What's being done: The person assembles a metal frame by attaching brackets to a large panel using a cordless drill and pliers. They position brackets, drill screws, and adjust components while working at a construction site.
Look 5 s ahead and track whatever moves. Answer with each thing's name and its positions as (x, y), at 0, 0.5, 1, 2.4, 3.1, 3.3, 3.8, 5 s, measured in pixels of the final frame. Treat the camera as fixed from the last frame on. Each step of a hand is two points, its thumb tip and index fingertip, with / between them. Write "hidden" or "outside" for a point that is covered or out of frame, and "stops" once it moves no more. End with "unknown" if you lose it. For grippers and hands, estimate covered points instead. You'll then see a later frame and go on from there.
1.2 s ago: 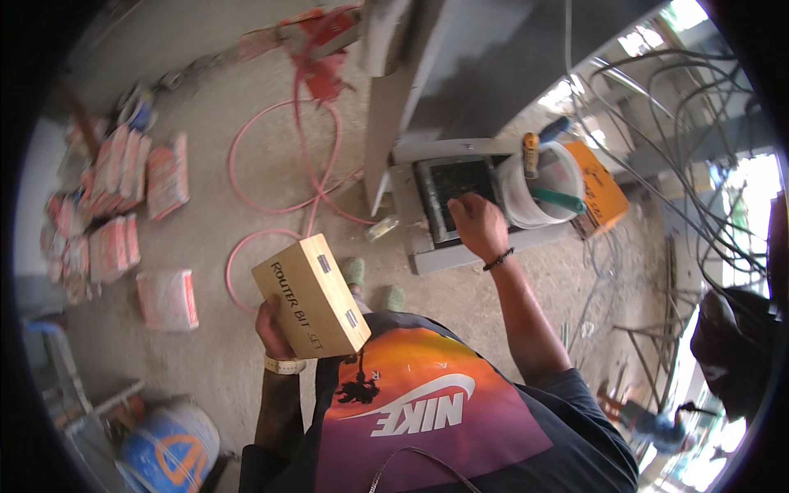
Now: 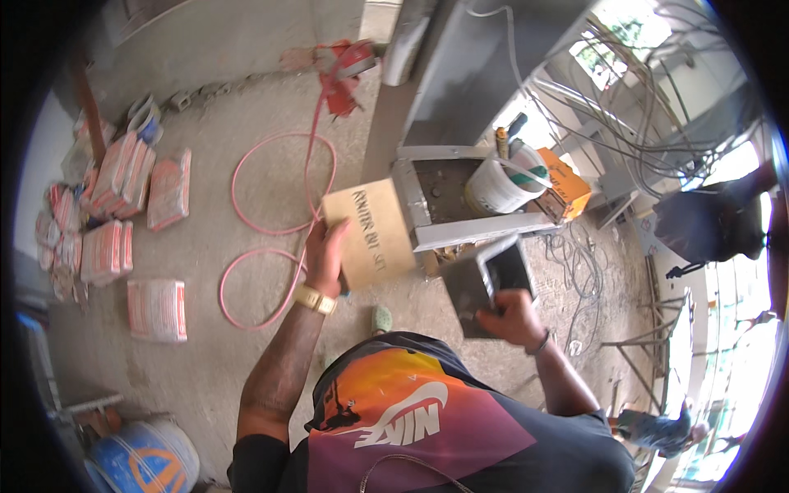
wooden router bit set box: (369, 234) (456, 172) (450, 188) hidden hidden hidden hidden hidden
square gray metal box of screws: (488, 286) (509, 335) (497, 310) (164, 364) hidden hidden hidden hidden
left hand: (346, 221)/(348, 217) (441, 155)/(442, 160) (447, 179)/(437, 176) (155, 379)/(169, 373) unknown
right hand: (479, 316)/(496, 319) (498, 344)/(498, 349) (492, 324)/(498, 329) (182, 382)/(180, 372) (43, 334)/(45, 339) (38, 331)/(40, 333) unknown

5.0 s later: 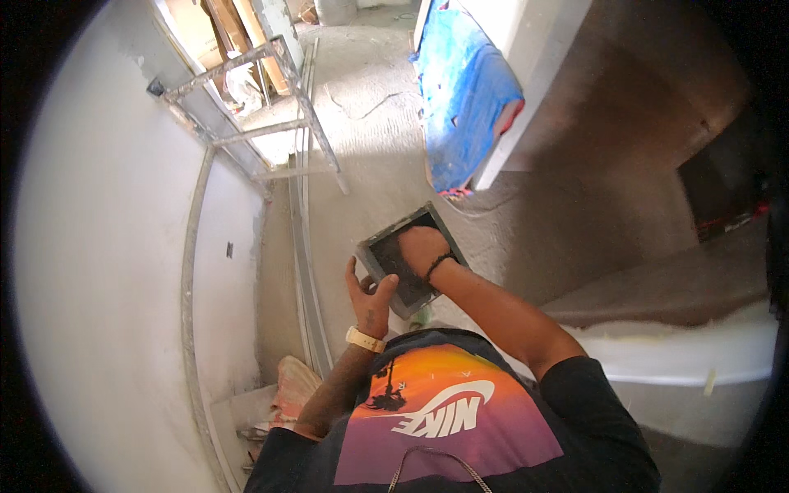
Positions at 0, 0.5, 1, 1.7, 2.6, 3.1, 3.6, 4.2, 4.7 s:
square gray metal box of screws: (407, 259) (394, 120) (357, 55) (303, 54) (204, 84) (165, 134) (134, 193) (109, 278) (111, 356)
left hand: (393, 277)/(357, 260) (385, 119)/(363, 125) (343, 54)/(335, 65) (295, 52)/(285, 70) (202, 82)/(201, 99) (165, 129)/(169, 143) (131, 188)/(137, 200) (106, 272)/(113, 283) (108, 352)/(118, 364)
right hand: (407, 242)/(409, 245) (397, 119)/(400, 123) (372, 23)/(372, 25) (321, 21)/(317, 23) (200, 56)/(199, 59) (165, 112)/(166, 114) (159, 158)/(162, 157) (111, 264)/(113, 264) (103, 325)/(105, 324)

